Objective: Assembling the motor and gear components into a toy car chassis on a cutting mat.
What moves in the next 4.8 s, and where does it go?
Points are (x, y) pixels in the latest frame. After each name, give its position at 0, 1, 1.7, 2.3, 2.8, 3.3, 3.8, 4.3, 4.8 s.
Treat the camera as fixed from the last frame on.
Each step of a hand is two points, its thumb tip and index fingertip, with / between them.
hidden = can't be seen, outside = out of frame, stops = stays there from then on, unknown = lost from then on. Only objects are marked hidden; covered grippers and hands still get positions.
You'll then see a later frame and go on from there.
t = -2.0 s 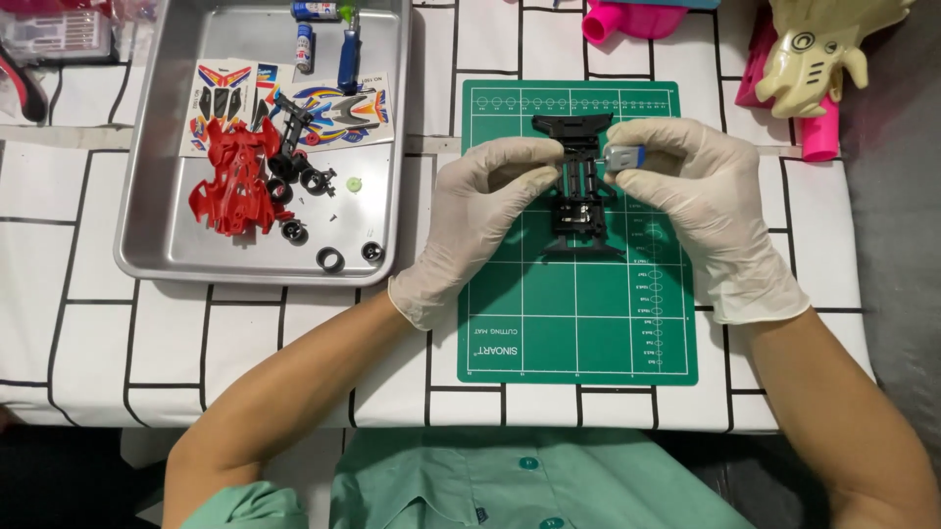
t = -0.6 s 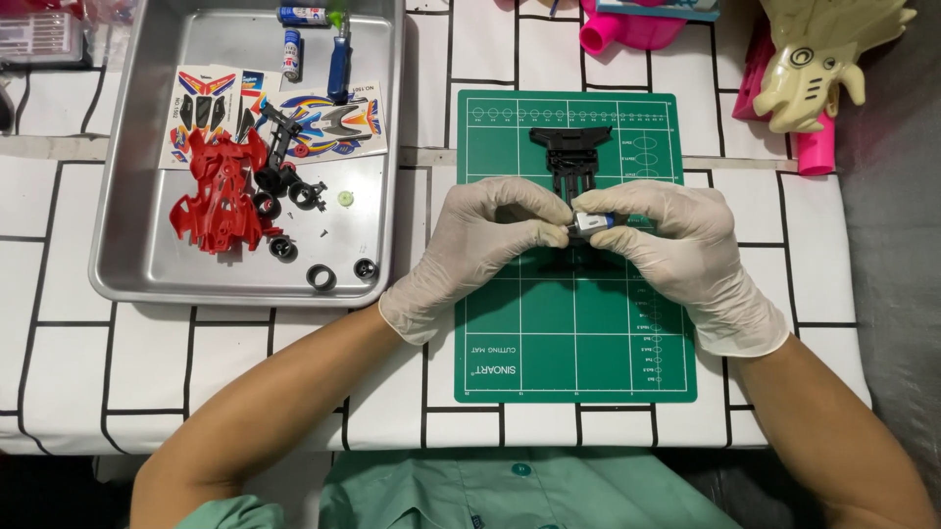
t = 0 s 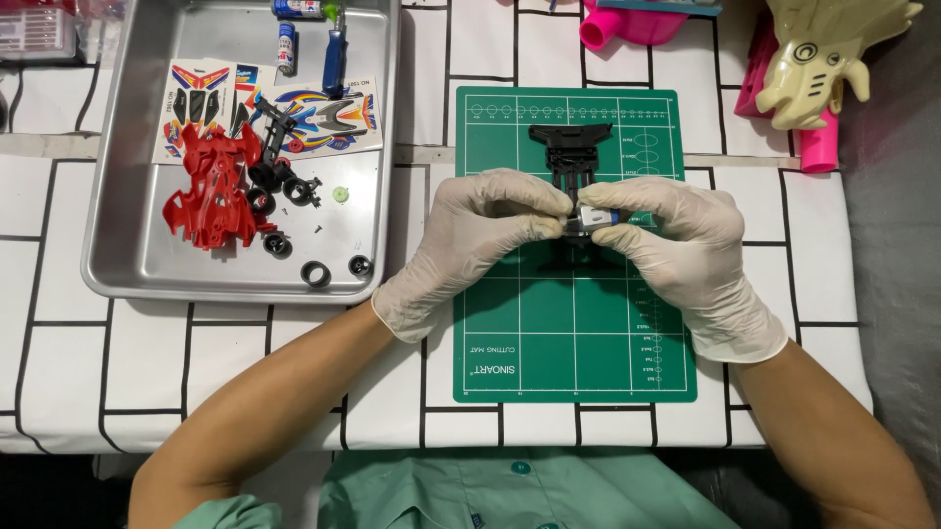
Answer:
small silver motor with blue end cap: (595, 217) (593, 220) (585, 233) (582, 238) (579, 242) (590, 228) (581, 238) (581, 237) (562, 215)
left hand: (571, 229)/(563, 202) (569, 227)/(564, 205) (566, 239)/(558, 220) (562, 242)/(556, 226) (565, 244)/(556, 228) (577, 234)/(572, 204) (582, 248)/(580, 138) (572, 240)/(583, 138) (588, 256)/(560, 147)
right hand: (589, 226)/(591, 192) (583, 228)/(588, 193) (575, 238)/(575, 212) (571, 240)/(568, 219) (563, 242)/(558, 223) (576, 229)/(577, 209) (570, 238)/(564, 198) (575, 243)/(571, 209) (580, 230)/(585, 201)

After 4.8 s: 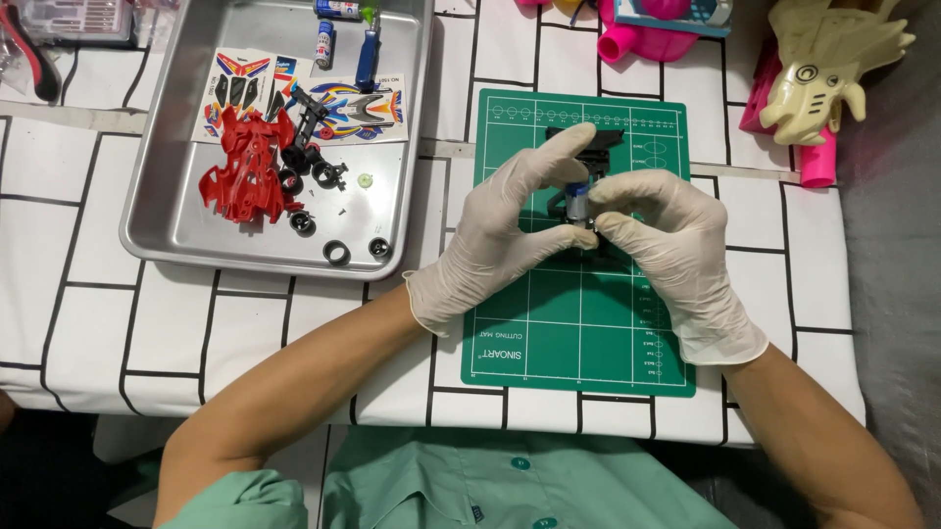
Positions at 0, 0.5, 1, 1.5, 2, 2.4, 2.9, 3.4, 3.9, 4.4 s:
small silver motor with blue end cap: (578, 203) (584, 207) (582, 211) hidden hidden hidden hidden (588, 225) (587, 225) hidden
black toy car chassis: (591, 170) (591, 170) (591, 170) (582, 188) stops
left hand: (600, 243)/(581, 136) (607, 246)/(597, 154) (568, 200)/(583, 176) (578, 221)/(592, 208) (574, 215)/(586, 215) (568, 211)/(574, 219) (570, 212)/(579, 219) (584, 222)/(589, 213) (583, 223)/(584, 218) (584, 227)/(577, 222)
right hand: (593, 219)/(599, 193) (587, 226)/(599, 203) (594, 210)/(584, 204) (593, 220)/(582, 216) (592, 222)/(585, 222) (593, 227)/(584, 229) (591, 226)/(583, 230) (595, 222)/(589, 215) stops

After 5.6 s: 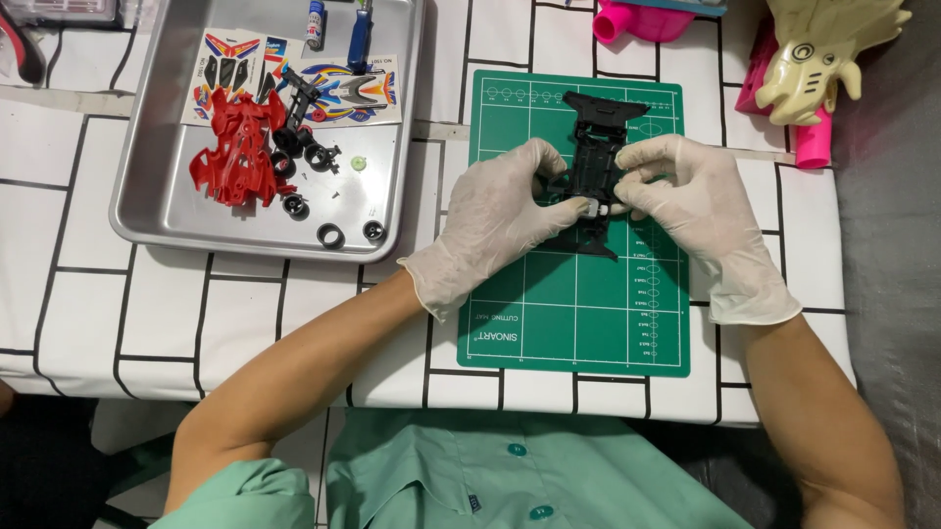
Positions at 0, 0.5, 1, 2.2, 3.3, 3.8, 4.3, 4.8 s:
left hand: (584, 203)/(560, 177) (590, 202)/(565, 159) (599, 195)/(570, 149) (553, 197)/(564, 172) (419, 124)/(407, 127) (307, 160)/(348, 164) (359, 143)/(373, 132) (550, 175)/(567, 154)
right hand: (616, 191)/(618, 155) (610, 193)/(621, 160) (602, 200)/(629, 152) (622, 203)/(606, 176) (650, 160)/(642, 144) (650, 159)/(642, 142) (645, 159)/(641, 140) (608, 182)/(605, 163)

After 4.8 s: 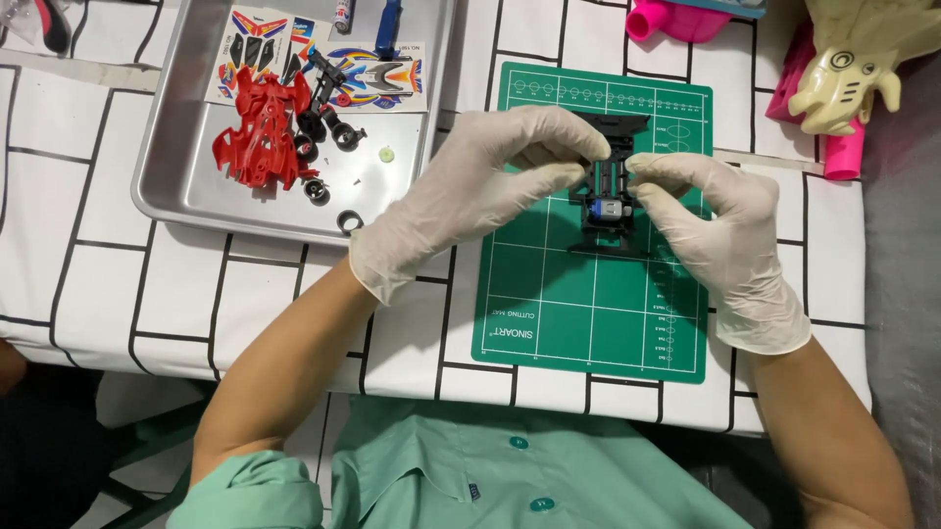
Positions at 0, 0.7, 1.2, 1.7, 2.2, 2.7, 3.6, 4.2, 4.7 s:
tiny black plastic piece: hidden (636, 197) (654, 150) hidden hidden hidden hidden hidden hidden
left hand: (583, 175)/(604, 154) (631, 212)/(634, 182) (592, 168)/(603, 128) (601, 187)/(602, 128) (602, 189)/(600, 136) stops
right hand: (637, 185)/(636, 165) (632, 204)/(656, 182) (655, 149)/(669, 132) (628, 131)/(622, 116) (627, 133)/(612, 122) (618, 132)/(612, 128) (608, 139)/(603, 115) (612, 147)/(612, 122) (627, 150)/(612, 108)

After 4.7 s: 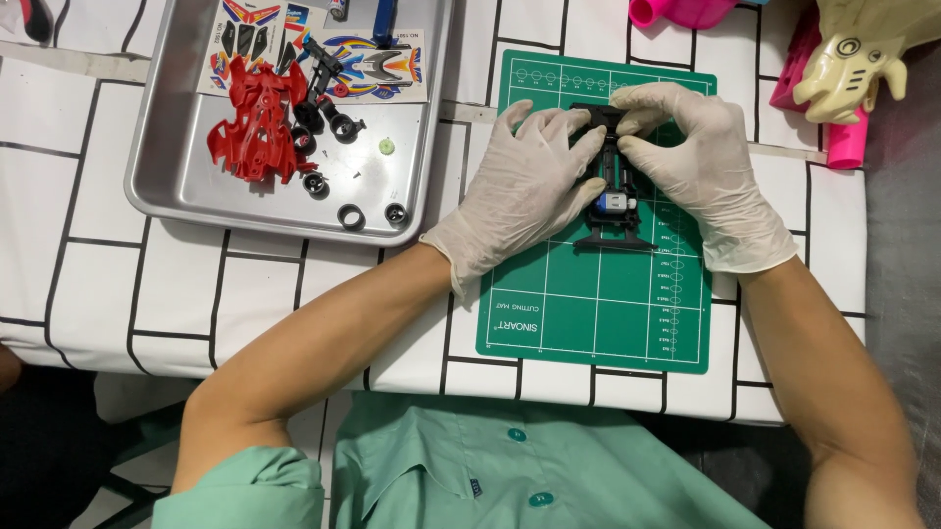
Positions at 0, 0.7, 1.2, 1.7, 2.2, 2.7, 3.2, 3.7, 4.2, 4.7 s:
black plastic gear cover: (319, 81) (319, 81) (319, 81) (319, 81) (324, 76) (390, 98) (486, 129) (554, 156) (560, 146) (605, 135)
left hand: (605, 183)/(600, 128) (609, 183)/(600, 125) (595, 150)/(605, 114) (488, 47)/(470, 66) (316, 65)/(319, 48) (348, 38)/(339, 24) (465, 50)/(455, 39) (543, 137)/(528, 126) (540, 143)/(549, 124) (584, 141)/(585, 114)
right hand: (629, 141)/(614, 98) (628, 135)/(617, 90) (626, 138)/(623, 83) (685, 88)/(692, 44) (684, 87)/(687, 45) (686, 90)/(689, 46) (702, 80)/(711, 35) (692, 87)/(694, 46) (684, 89)/(689, 56) (632, 130)/(636, 127)

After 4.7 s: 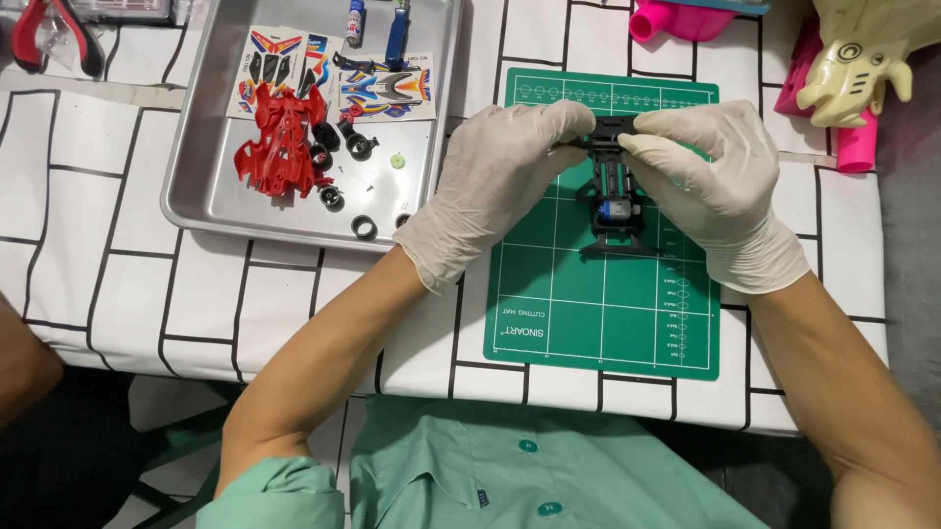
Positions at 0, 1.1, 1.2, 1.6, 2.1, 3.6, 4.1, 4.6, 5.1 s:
black plastic gear cover: (600, 144) (615, 142) stops
left hand: (581, 150)/(580, 125) (603, 171)/(603, 107) (602, 171)/(604, 109) (598, 164)/(605, 120) (601, 165)/(608, 123) (600, 163)/(606, 130) (600, 163)/(605, 115) (604, 167)/(605, 119) (614, 197)/(614, 131)
right hand: (626, 138)/(627, 135) (628, 140)/(635, 131) (627, 143)/(634, 136) (629, 145)/(634, 135) (635, 146)/(637, 134) (637, 138)/(629, 139) (651, 127)/(643, 119) (631, 143)/(631, 130) (632, 143)/(631, 131)

